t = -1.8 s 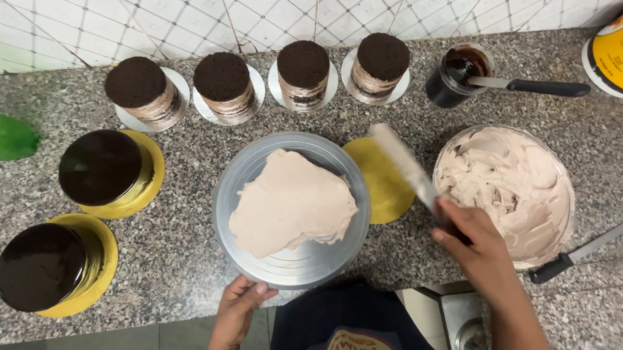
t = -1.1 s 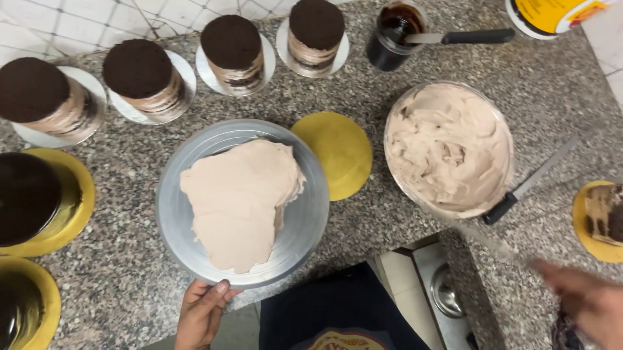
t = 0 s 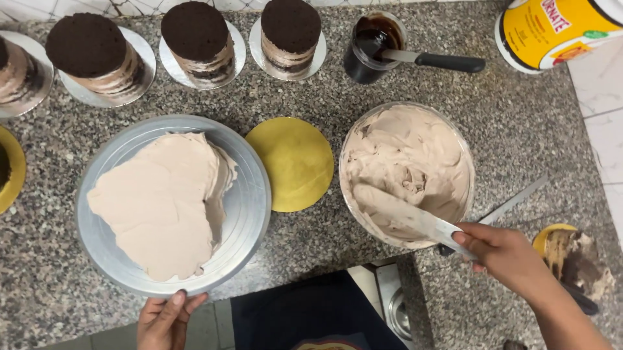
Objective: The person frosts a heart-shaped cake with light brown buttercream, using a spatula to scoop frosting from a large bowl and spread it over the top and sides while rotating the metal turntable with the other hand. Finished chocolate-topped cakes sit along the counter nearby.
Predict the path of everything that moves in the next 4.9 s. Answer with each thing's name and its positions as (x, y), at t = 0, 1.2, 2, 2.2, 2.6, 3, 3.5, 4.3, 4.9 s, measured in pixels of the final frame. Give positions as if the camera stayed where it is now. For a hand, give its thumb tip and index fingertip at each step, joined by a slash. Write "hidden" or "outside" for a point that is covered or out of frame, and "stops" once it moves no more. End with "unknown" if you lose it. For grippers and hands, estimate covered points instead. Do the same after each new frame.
long metal icing spatula with black handle: (453, 236) (207, 201) (73, 248) (85, 240) (75, 233) (28, 218) (95, 215) (73, 224) (22, 260)
round metal cake turntable: (173, 206) (144, 206) (138, 206) (135, 204) (136, 205) (133, 204) (131, 205) (126, 203) (125, 203)
heart-shaped frosted cake: (161, 204) (146, 193) (139, 190) (136, 188) (136, 188) (132, 188) (130, 189) (124, 185) (120, 187)
left hand: (177, 290)/(182, 272) (134, 278)/(148, 265) (128, 271)/(141, 254) (132, 272)/(144, 255) (131, 272)/(146, 255) (128, 273)/(144, 255) (126, 273)/(142, 255) (130, 273)/(142, 255) (124, 273)/(134, 259)
right hand: (459, 238)/(453, 232) (288, 201)/(199, 202) (112, 270)/(63, 260) (117, 270)/(80, 249) (112, 272)/(91, 253) (76, 255)/(37, 234) (129, 254)/(112, 231) (111, 255)/(98, 242) (61, 292)/(43, 275)

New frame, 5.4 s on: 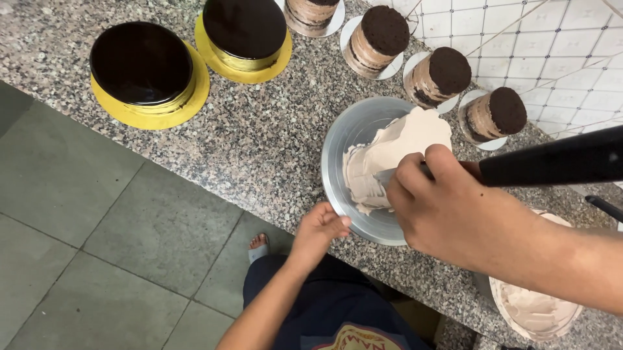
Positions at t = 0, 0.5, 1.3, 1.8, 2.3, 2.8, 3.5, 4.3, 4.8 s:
long metal icing spatula with black handle: (433, 173) (450, 180) (533, 276) (529, 348) (531, 275) (536, 149) (443, 81) (440, 123) (425, 146)
round metal cake turntable: (389, 171) (389, 171) (392, 178) (397, 190) (382, 185) (387, 181) (383, 175) stops
heart-shaped frosted cake: (399, 158) (402, 161) (401, 173) (403, 185) (387, 181) (399, 178) (399, 171) (396, 173) (391, 165)
left hand: (347, 218)/(348, 210) (327, 188)/(327, 180) (326, 187)/(326, 182) (357, 252)/(360, 244) (330, 223)/(332, 220) (342, 228)/(345, 227) (357, 239)/(361, 235) (357, 238)/(362, 233) (335, 211)/(337, 208)
right hand: (441, 207)/(443, 187) (470, 218)/(474, 203) (569, 317)/(544, 286) outside unknown

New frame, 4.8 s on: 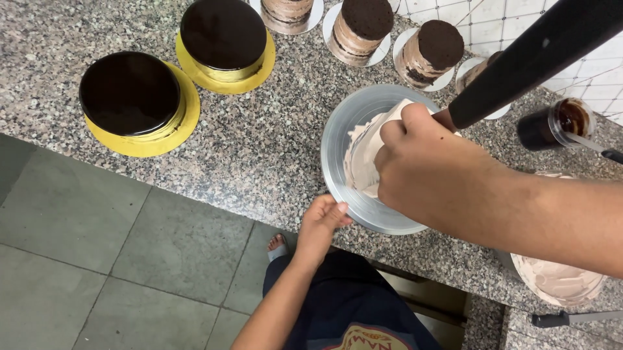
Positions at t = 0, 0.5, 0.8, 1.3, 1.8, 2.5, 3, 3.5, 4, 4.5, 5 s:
long metal icing spatula with black handle: (423, 134) (431, 130) (445, 123) (460, 137) (438, 157) (439, 169) (503, 191) (586, 274) outside (500, 347) (490, 343)
round metal cake turntable: (391, 159) (388, 160) (388, 160) (389, 161) (389, 160) (389, 162) (393, 166) (393, 172) (388, 178) (391, 176) (382, 175)
heart-shaped frosted cake: (394, 151) (389, 152) (397, 151) (400, 150) (400, 143) (399, 148) (404, 159) (399, 165) (389, 172) (392, 170) (381, 169)
left hand: (345, 206)/(347, 202) (348, 208)/(347, 198) (343, 205)/(343, 197) (353, 212)/(353, 202) (344, 202)/(344, 194) (337, 193)/(334, 184) (333, 190)/(335, 184) (350, 226)/(352, 223) (344, 222)/(348, 217) (358, 237)/(359, 225) (375, 260)/(374, 245)
right hand: (435, 183)/(438, 167) (444, 158)/(437, 159) (456, 160)/(451, 155) (452, 177)/(457, 168) (444, 191)/(443, 184) (463, 195)/(453, 189) (533, 209)/(517, 215) (590, 309)/(586, 279) outside (501, 338)/(509, 318) outside

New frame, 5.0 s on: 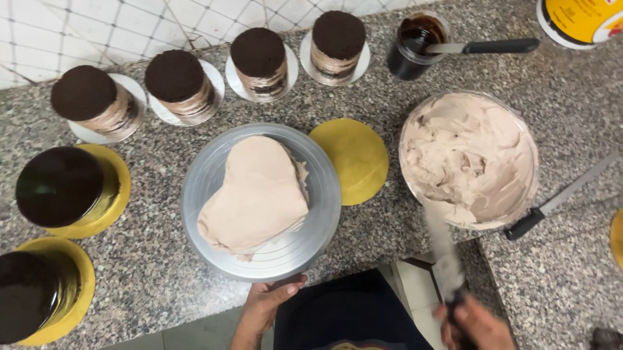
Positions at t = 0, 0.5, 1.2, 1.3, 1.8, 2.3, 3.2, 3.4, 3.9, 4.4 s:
long metal icing spatula with black handle: (452, 282) (460, 317) (463, 265) (433, 252) (380, 218) (378, 194) (352, 182) (337, 214) (350, 193) (373, 198)
heart-shaped frosted cake: (256, 197) (257, 198) (260, 197) (262, 197) (262, 205) stops
left hand: (294, 287)/(295, 266) (308, 285)/(306, 263) (239, 277)/(242, 261) (240, 275)/(243, 259) (238, 283)/(240, 266) (238, 282)/(240, 263) (234, 280)/(238, 265) (232, 280)/(237, 266) (239, 283)/(244, 266) (267, 294)/(273, 281)
right hand: (461, 305)/(456, 287) (473, 331)/(467, 320) (484, 287)/(477, 272) (455, 276)/(446, 261) (391, 238)/(379, 214) (387, 219)/(378, 195) (360, 200)/(347, 179) (353, 228)/(333, 209) (359, 210)/(351, 198) (383, 240)/(375, 210)

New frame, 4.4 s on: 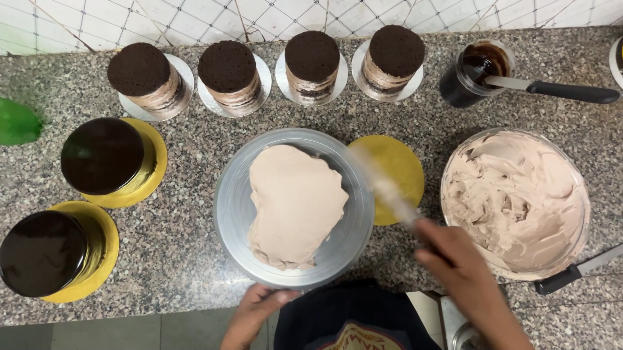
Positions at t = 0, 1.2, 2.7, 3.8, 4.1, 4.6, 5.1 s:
long metal icing spatula with black handle: (411, 219) (364, 236) (469, 286) (382, 238) (370, 240) (326, 289) (479, 305)
left hand: (283, 293)/(289, 280) (252, 278)/(262, 263) (237, 262)/(243, 252) (252, 278)/(259, 265) (256, 280)/(262, 266) (271, 286)/(277, 271) (235, 269)/(240, 259)
right hand: (415, 264)/(411, 232) (367, 270)/(368, 228) (468, 314)/(468, 290) (381, 275)/(388, 232) (372, 280)/(375, 236) (346, 331)/(332, 283) (467, 332)/(491, 308)

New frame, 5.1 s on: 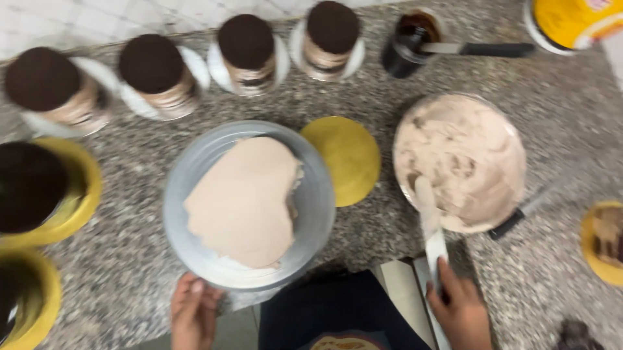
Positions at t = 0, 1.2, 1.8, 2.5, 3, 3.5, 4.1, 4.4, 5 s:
long metal icing spatula with black handle: (438, 258) (377, 218) (325, 195) (319, 182) (324, 183) (345, 234) (489, 294) (510, 260) (375, 209)
round metal cake turntable: (249, 205) (250, 209) (249, 212) (249, 213) (248, 211) (244, 210) (233, 213) (238, 209) (247, 214)
heart-shaped frosted cake: (245, 201) (250, 205) (249, 208) (248, 208) (246, 206) (242, 205) (227, 211) (233, 207) (243, 211)
right hand: (432, 285)/(449, 258) (389, 247)/(381, 215) (340, 222)/(327, 196) (335, 207)/(318, 182) (339, 209)/(324, 183) (369, 263)/(358, 232) (510, 311)/(508, 287) (543, 285)/(531, 260) (389, 234)/(380, 210)

